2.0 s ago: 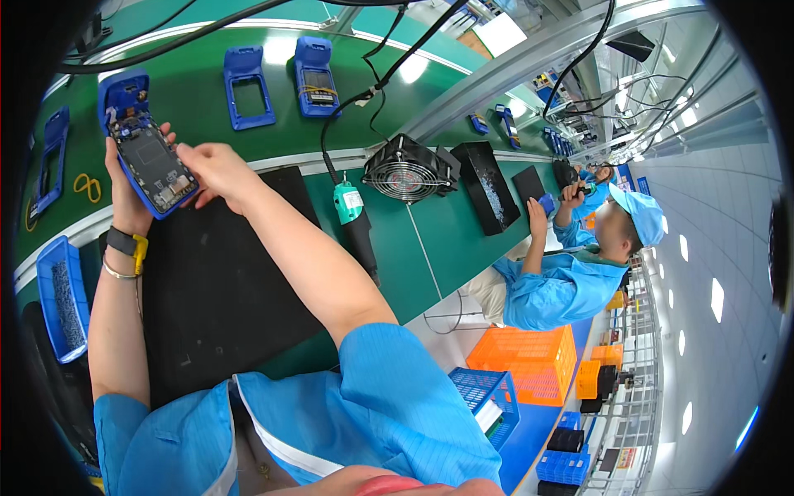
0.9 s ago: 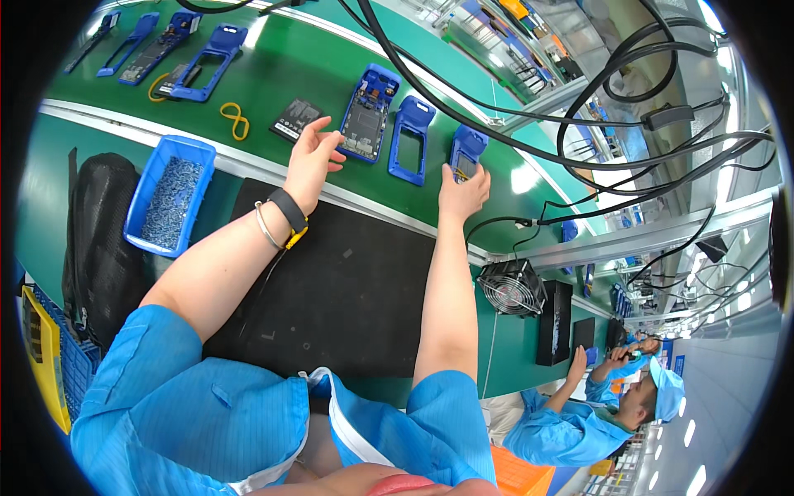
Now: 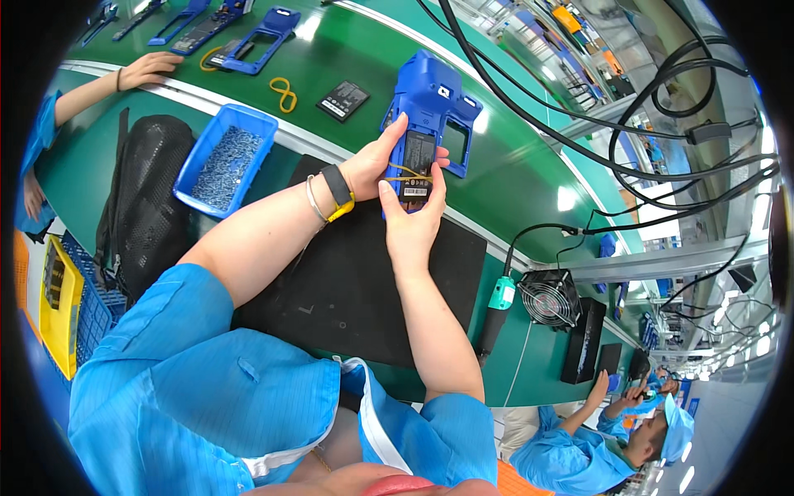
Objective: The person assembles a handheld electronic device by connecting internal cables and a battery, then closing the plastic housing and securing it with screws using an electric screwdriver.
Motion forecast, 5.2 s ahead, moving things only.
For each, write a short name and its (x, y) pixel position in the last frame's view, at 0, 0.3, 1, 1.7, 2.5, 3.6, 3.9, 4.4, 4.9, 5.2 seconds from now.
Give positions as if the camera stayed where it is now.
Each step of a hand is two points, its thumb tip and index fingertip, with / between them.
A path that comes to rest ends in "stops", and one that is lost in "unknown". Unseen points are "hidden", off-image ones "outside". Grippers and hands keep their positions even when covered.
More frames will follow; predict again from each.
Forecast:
blue handheld terminal body: (418, 134) (413, 152) (409, 151) (376, 130) (393, 131) (407, 139) (412, 138) (448, 181) (445, 185) (448, 162)
blue plastic back cover: (422, 122) (419, 135) (418, 138) (383, 113) (399, 113) (413, 116) (414, 122) (440, 175) (437, 179) (443, 153)
flat black battery: (417, 165) (408, 175) (409, 168) (378, 137) (392, 148) (413, 157) (422, 163) (472, 197) (474, 202) (470, 189)
yellow rubber band: (409, 174) (400, 180) (386, 180) (382, 141) (447, 178) (367, 123) stops
left hand: (400, 112)/(441, 135) (400, 118)/(436, 153) (404, 119)/(426, 158) (358, 95)/(406, 121) (376, 101)/(418, 128) (386, 104)/(438, 130) (392, 108)/(439, 128) (406, 119)/(424, 129) (409, 123)/(423, 141) (380, 102)/(438, 124)
right hand: (389, 186)/(434, 168) (414, 199)/(425, 190) (361, 222)/(391, 205) (371, 212)/(389, 213) (454, 180)/(452, 190) (444, 168)/(439, 167) (444, 181)/(442, 172) (512, 196)/(505, 190) (522, 202)/(503, 198) (507, 197)/(485, 190)

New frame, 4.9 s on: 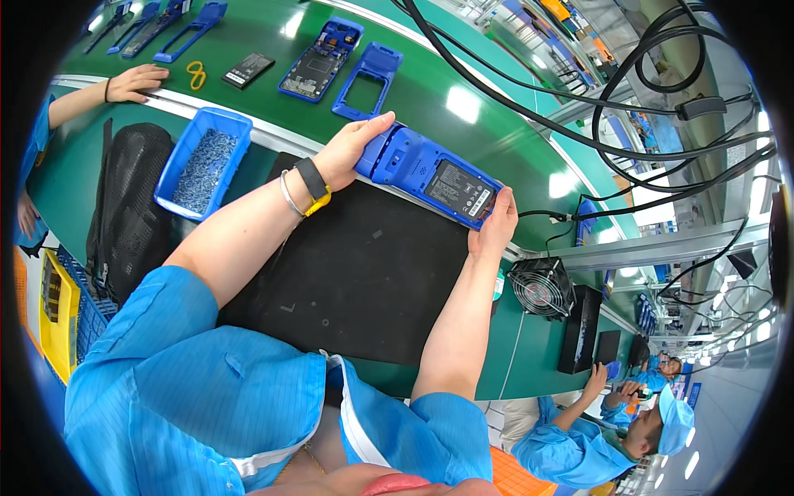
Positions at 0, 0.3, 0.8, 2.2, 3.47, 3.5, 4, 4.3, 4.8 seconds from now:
blue handheld terminal body: (431, 175) (434, 152) (391, 124) (385, 117) (388, 129) (386, 128) (380, 133) (386, 156) (373, 129)
blue plastic back cover: (422, 169) (429, 143) (391, 110) (389, 108) (474, 131) (470, 130) (416, 117) stops
flat black battery: (460, 191) (458, 179) (395, 148) (392, 146) (389, 150) (387, 150) (379, 148) (423, 148) (431, 142)
left hand: (389, 114)/(406, 131) (358, 94)/(419, 113) (354, 93)/(419, 119) (364, 97)/(408, 119) (365, 98)/(412, 127) (369, 98)/(416, 127) (372, 101)/(409, 125) (388, 114)/(421, 155) (356, 91)/(413, 119)
right hand: (511, 189)/(492, 186) (496, 185)/(474, 178) (427, 173)/(424, 165) (371, 189)/(420, 158) (454, 156)/(496, 155) (456, 158)/(496, 155) (378, 185)/(401, 147) (466, 163)/(459, 159) (467, 136)/(463, 139)

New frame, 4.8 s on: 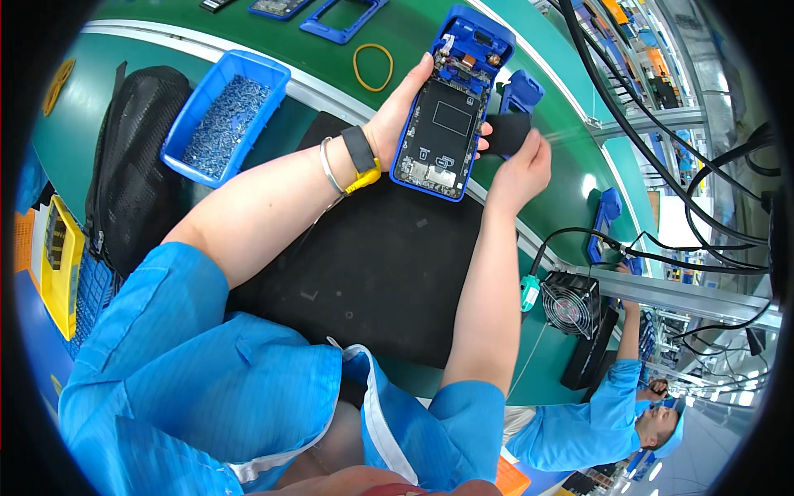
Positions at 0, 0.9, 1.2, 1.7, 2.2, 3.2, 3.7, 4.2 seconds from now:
blue handheld terminal body: (450, 107) (462, 107) (484, 118) (559, 157) (545, 158) (554, 154) (536, 127) (536, 127)
blue handheld terminal body: (604, 223) (604, 223) (604, 223) (604, 223) (604, 223) (604, 223) (604, 223) (598, 188)
blue plastic back cover: (605, 217) (605, 217) (605, 217) (605, 217) (605, 217) (605, 217) (605, 217) (609, 182)
flat black battery: (505, 134) hidden hidden (450, 69) stops
flat black battery: hidden hidden hidden hidden (596, 217) (596, 217) (596, 217) (587, 200)
left hand: (426, 55)/(486, 101) (419, 49)/(480, 89) (421, 48)/(490, 91) (450, 90)/(464, 98) (450, 91)/(459, 96) (453, 110)/(459, 106) (454, 112)/(461, 107) (456, 116)/(461, 111)
right hand: (537, 132)/(530, 133) (473, 157)/(441, 166) (469, 163)/(451, 149) (552, 181)/(542, 176) (542, 182)/(546, 181) (484, 159)/(532, 154) (548, 158)/(581, 173) (569, 197)/(595, 229)

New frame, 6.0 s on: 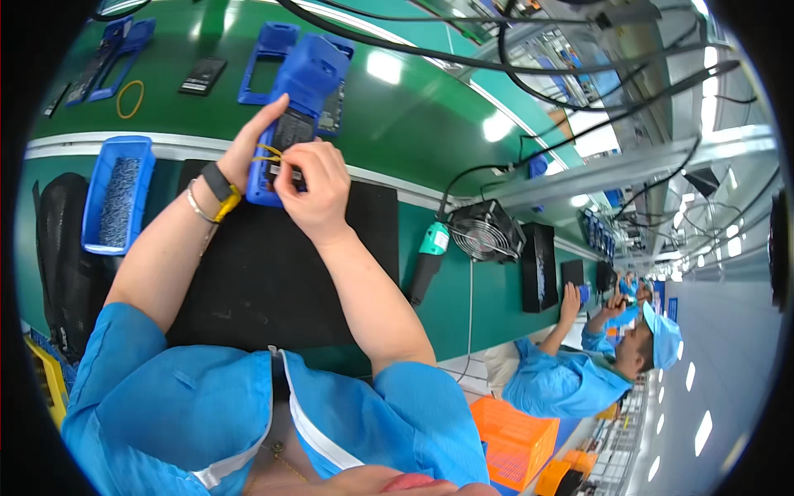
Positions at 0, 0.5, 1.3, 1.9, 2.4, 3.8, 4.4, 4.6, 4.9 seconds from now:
blue handheld terminal body: (295, 122) (256, 115) (274, 104) (205, 103) (224, 105) (259, 133) (254, 101) (304, 114) (316, 136)
blue plastic back cover: (301, 105) (264, 98) (270, 84) (199, 94) (225, 90) (267, 115) (250, 90) (299, 107) (309, 132)
flat black battery: (292, 139) (263, 134) (265, 117) (241, 108) (252, 123) (372, 117) (249, 102) stops
yellow rubber band: (270, 155) (246, 154) (279, 141) (244, 144) (340, 147) hidden hidden hidden (196, 117)
left hand: (275, 102)/(295, 118) (268, 90)/(301, 121) (234, 80)/(278, 96) (216, 81)/(266, 88) (241, 84)/(288, 99) (284, 102)/(319, 124) (271, 93)/(301, 86) (262, 86)/(289, 78) (287, 101)/(300, 106)
right hand: (284, 162)/(285, 158) (291, 175)/(294, 171) (253, 177)/(289, 186) (330, 152)/(336, 188) (379, 133)/(367, 144) (402, 135)/(403, 130) (341, 132)/(319, 131) (401, 134)/(387, 133) (420, 139)/(401, 139)

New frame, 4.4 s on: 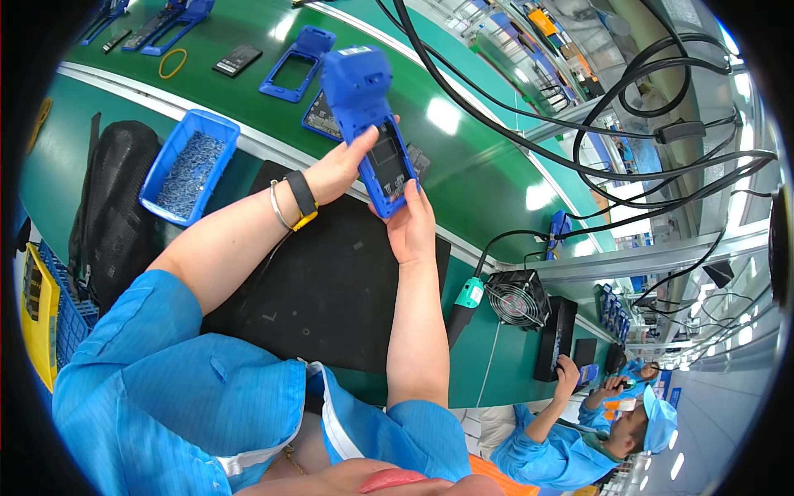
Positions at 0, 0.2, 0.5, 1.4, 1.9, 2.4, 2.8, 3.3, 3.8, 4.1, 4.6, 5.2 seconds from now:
blue handheld terminal body: (373, 134) (411, 159) (414, 180) (414, 180) (411, 186) (411, 189) (409, 184) (415, 187) (406, 186) (407, 190) (409, 187) (401, 198)
blue plastic back cover: (368, 122) (405, 151) (405, 175) (402, 175) (398, 179) (395, 184) (400, 184) (402, 183) (399, 183) (398, 187) (395, 184) (382, 193)
left hand: (374, 127)/(397, 128) (367, 118)/(388, 116) (385, 138)/(391, 146) (382, 136)/(392, 152) (377, 127)/(390, 149) (374, 128)/(389, 147) (376, 127)/(386, 143) (375, 137)/(390, 148) (381, 145)/(391, 150) (380, 145)/(393, 152) (385, 135)/(391, 143) (382, 139)/(385, 153)
right hand: (423, 181)/(401, 174) (471, 196)/(459, 191) (487, 204)/(469, 200) (490, 206)/(473, 199) (485, 207)/(466, 200) (488, 211)/(471, 210) (485, 201)/(466, 191) (494, 218)/(477, 201) (483, 203)/(462, 200) (488, 209)/(468, 207) (481, 205)/(469, 204) (476, 220)/(461, 211)

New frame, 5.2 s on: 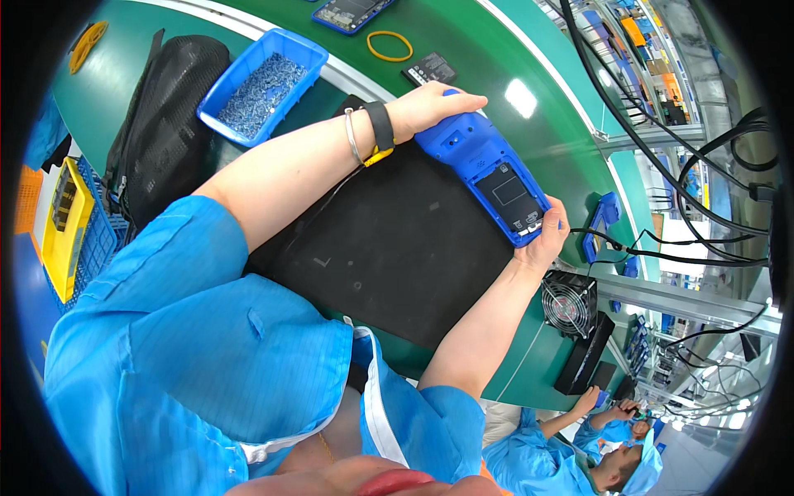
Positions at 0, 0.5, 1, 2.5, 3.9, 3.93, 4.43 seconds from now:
blue handheld terminal body: (486, 169) (492, 148) (468, 89) (462, 91) (449, 41) stops
blue handheld terminal with rubber band: (600, 226) (600, 226) (600, 226) (600, 226) (583, 191) (583, 190) (486, 80)
blue plastic back cover: (478, 157) (494, 139) (476, 76) (539, 105) stops
left hand: (483, 102)/(481, 118) (452, 55)/(504, 89) (469, 75)/(490, 101) (450, 54)/(481, 92) (444, 88)/(440, 61) (444, 89)/(439, 62) (468, 70)/(499, 91)
right hand: (557, 212)/(542, 198) (550, 185)/(522, 172) (468, 162)/(504, 141) (508, 132)/(495, 138) (566, 194)/(583, 221) (566, 193)/(582, 220) (456, 129)/(500, 126)

